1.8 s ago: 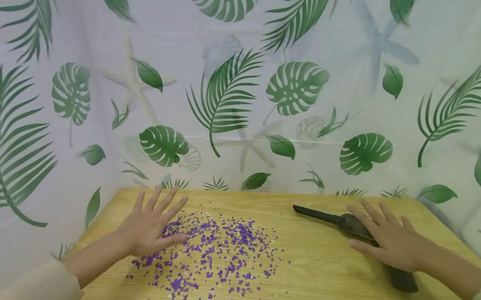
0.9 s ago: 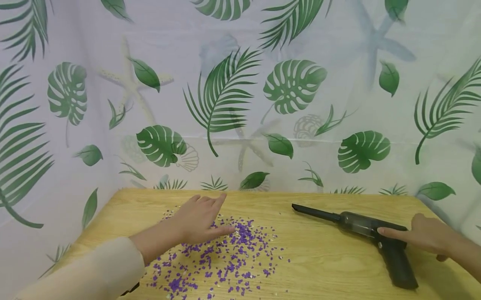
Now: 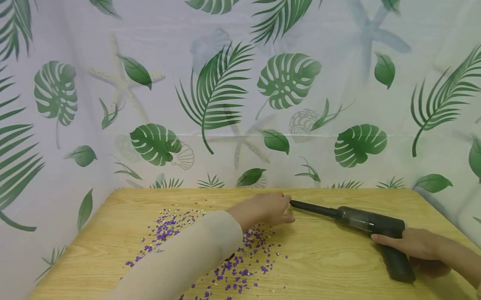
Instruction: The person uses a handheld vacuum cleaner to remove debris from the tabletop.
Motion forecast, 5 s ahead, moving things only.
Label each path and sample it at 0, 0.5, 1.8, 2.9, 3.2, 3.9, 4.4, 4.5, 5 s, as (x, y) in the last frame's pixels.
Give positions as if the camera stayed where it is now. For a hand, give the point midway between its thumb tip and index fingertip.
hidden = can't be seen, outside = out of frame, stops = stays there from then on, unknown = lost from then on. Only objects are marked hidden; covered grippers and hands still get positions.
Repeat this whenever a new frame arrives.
black handheld vacuum cleaner: (362, 221) (364, 221) (337, 200) (322, 183) (323, 184) (324, 186) (324, 185) (328, 184) (340, 180)
left hand: (295, 204) (299, 208) (276, 196) (259, 204) (260, 204) (264, 202) (266, 198) (267, 196) (280, 193)
right hand: (383, 235) (386, 239) (362, 218) (341, 200) (342, 201) (344, 202) (344, 199) (344, 197) (357, 189)

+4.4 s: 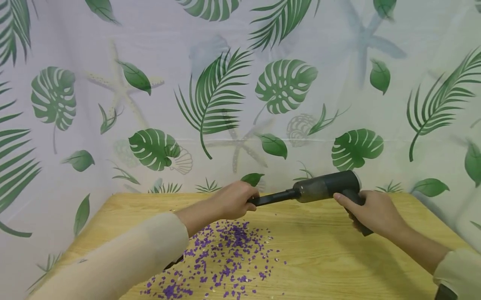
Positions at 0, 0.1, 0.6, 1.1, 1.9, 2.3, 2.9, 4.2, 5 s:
black handheld vacuum cleaner: (322, 187) (325, 187) (337, 183) (344, 185) (334, 190) (332, 193) (330, 200) (337, 227) (306, 183)
left hand: (264, 202) (266, 200) (278, 197) (286, 200) (281, 216) (280, 222) (283, 239) (294, 279) (262, 206)
right hand: (342, 202) (342, 200) (354, 193) (359, 192) (350, 193) (348, 196) (346, 198) (352, 215) (324, 186)

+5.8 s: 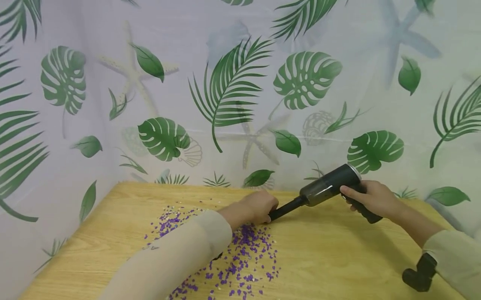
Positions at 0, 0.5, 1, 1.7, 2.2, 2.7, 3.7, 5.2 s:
black handheld vacuum cleaner: (325, 187) (324, 192) (313, 192) (294, 189) (277, 187) (254, 183) (272, 175) (232, 176)
left hand: (276, 211) (274, 215) (264, 210) (247, 204) (235, 198) (216, 192) (234, 194) (198, 198)
right hand: (343, 191) (342, 197) (331, 198) (311, 196) (295, 194) (275, 191) (294, 180) (258, 181)

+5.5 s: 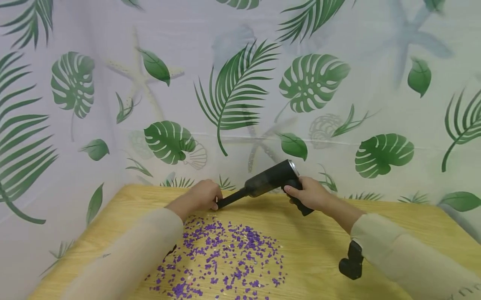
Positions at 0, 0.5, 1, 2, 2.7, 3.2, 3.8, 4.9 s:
black handheld vacuum cleaner: (267, 180) (282, 186) (267, 187) (222, 187) (258, 185) (285, 187) (316, 194) (337, 210)
left hand: (228, 201) (239, 206) (226, 208) (187, 212) (219, 212) (242, 213) (266, 218) (287, 236)
right hand: (290, 187) (303, 192) (290, 193) (251, 193) (283, 189) (308, 191) (338, 198) (360, 212)

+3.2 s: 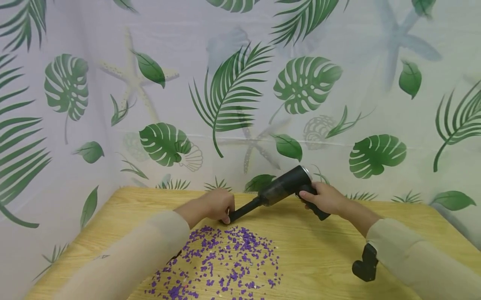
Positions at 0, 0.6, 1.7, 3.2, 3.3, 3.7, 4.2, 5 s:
black handheld vacuum cleaner: (280, 188) (311, 194) (332, 210) hidden (329, 237) (331, 213) (326, 199) (315, 195)
left hand: (238, 214) (262, 219) (283, 237) unknown
right hand: (303, 191) (332, 199) (354, 212) unknown

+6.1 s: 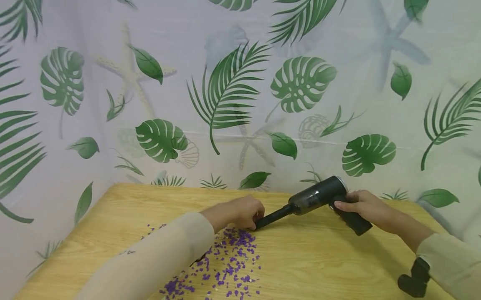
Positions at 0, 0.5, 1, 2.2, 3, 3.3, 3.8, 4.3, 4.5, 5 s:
black handheld vacuum cleaner: (313, 197) (315, 205) (312, 213) (314, 199) (307, 205) (307, 209) (311, 216) (309, 221) (308, 225) (305, 238)
left hand: (263, 220) (265, 228) (262, 239) (260, 215) (254, 218) (254, 222) (256, 230) (254, 237) (252, 243) (248, 264)
right hand: (333, 202) (336, 207) (336, 216) (336, 207) (328, 212) (329, 216) (331, 223) (331, 225) (331, 226) (329, 236)

